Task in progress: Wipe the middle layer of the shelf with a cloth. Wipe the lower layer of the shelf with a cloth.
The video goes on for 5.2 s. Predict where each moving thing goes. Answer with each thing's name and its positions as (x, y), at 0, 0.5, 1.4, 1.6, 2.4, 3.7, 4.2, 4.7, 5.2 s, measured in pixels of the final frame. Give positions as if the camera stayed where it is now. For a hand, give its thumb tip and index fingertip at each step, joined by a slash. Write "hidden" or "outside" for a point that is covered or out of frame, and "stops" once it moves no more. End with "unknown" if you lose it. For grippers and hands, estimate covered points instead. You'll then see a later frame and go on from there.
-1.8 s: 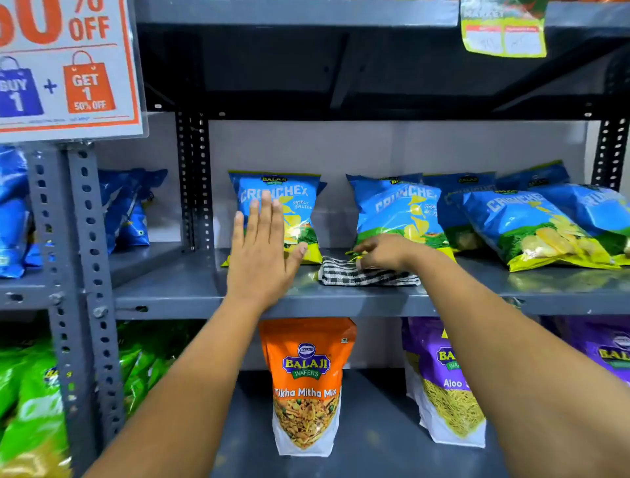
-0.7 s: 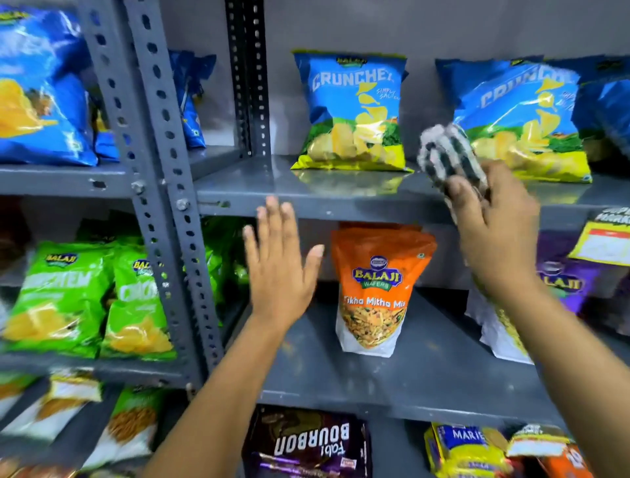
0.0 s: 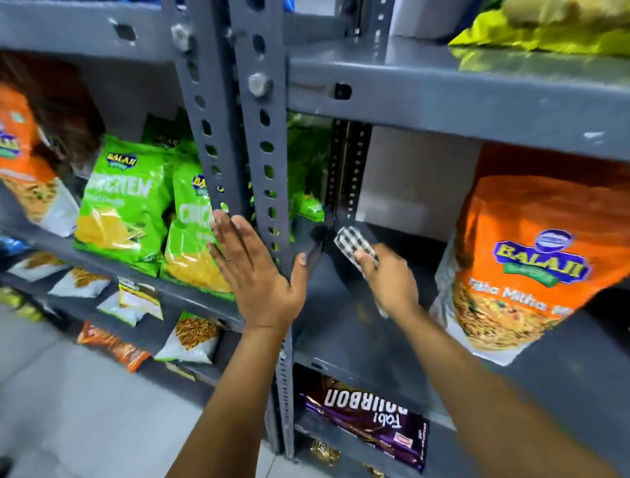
black and white checkered cloth: (358, 254) (347, 266) (357, 289) (353, 302) (354, 335) (485, 431) (518, 451) (613, 411) (544, 314)
left hand: (301, 242)/(232, 212) (296, 239)/(232, 216) (292, 247)/(235, 215) (292, 246)/(237, 213) (294, 279)/(236, 252) (294, 282)/(245, 250) (390, 365)/(363, 316) (446, 352)/(410, 319) (462, 360)/(412, 318)
right hand: (360, 251)/(367, 257) (355, 278)/(356, 262) (365, 295)/(360, 283) (363, 304)/(354, 295) (368, 345)/(349, 330) (512, 414)/(476, 420) (564, 467)/(499, 451) (629, 403)/(603, 394) (537, 304)/(536, 285)

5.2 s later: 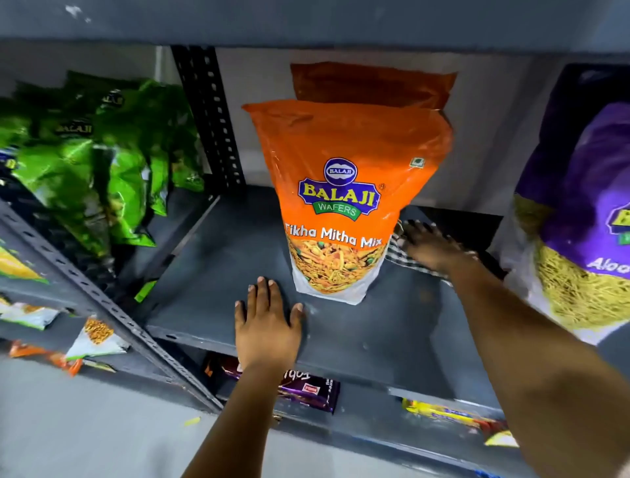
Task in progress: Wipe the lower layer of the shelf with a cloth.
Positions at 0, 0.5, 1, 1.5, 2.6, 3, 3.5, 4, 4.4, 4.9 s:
black and white checkered cloth: (408, 250) (449, 333) (460, 354) (473, 385) (436, 383) (409, 370) (432, 251) (426, 281) (479, 368) outside
left hand: (298, 306)/(270, 274) (295, 301)/(268, 275) (296, 302)/(269, 276) (290, 304)/(268, 277) (291, 305)/(268, 279) (292, 303)/(268, 276) (293, 308)/(269, 280) (296, 304)/(271, 278) (361, 357)/(330, 331) (521, 352)/(491, 327)
right hand: (399, 242)/(404, 224) (415, 328)/(408, 302) (425, 339)/(427, 314) (439, 395)/(443, 362) (412, 365)/(411, 331) (386, 365)/(399, 329) (419, 249)/(436, 231) (416, 285)/(430, 259) (472, 376)/(465, 339) outside

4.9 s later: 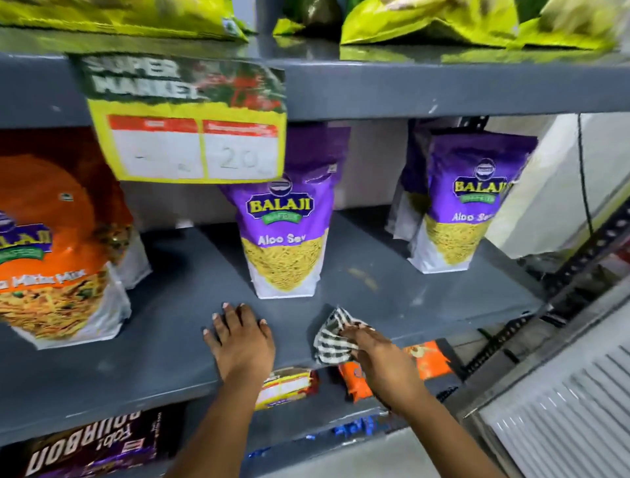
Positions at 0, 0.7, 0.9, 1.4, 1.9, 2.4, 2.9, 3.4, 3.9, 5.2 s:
black and white checkered cloth: (345, 338) (341, 228) (352, 235) (370, 303) (379, 319) (385, 320) (380, 315) (495, 295) (412, 311) (43, 399)
left hand: (259, 323)/(245, 312) (267, 330)/(252, 335) (267, 329)/(251, 332) (264, 322)/(246, 318) (260, 320)/(242, 303) (256, 325)/(241, 310) (255, 323)/(240, 307) (255, 324)/(240, 309) (223, 343)/(209, 320) outside
right hand: (354, 351)/(337, 330) (342, 227)/(337, 217) (343, 239)/(333, 228) (377, 309)/(357, 296) (388, 320)/(376, 307) (381, 342)/(374, 330) (382, 335)/(371, 323) (485, 298)/(487, 281) (404, 322)/(406, 306) (20, 430)/(22, 386)

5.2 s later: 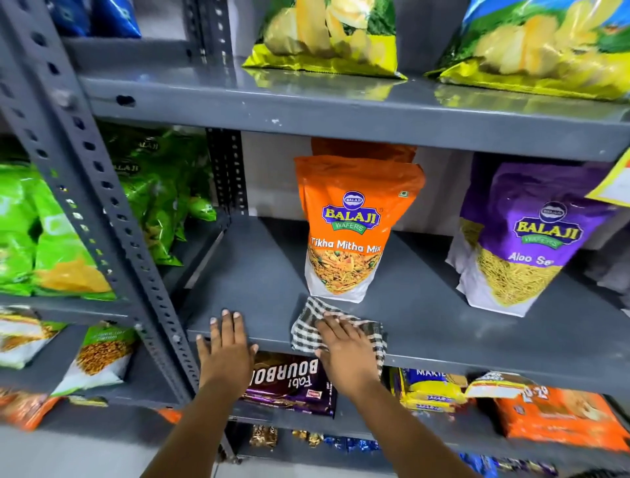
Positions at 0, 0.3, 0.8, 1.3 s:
black and white checkered cloth: (333, 331) (332, 350) (472, 199) (464, 78)
left hand: (251, 338)/(233, 309) (244, 340)/(236, 306) (326, 232)/(290, 196) (473, 72)/(409, 2)
right hand: (320, 347)/(318, 318) (336, 359)/(311, 344) (505, 228)/(475, 170) (479, 89)/(463, 73)

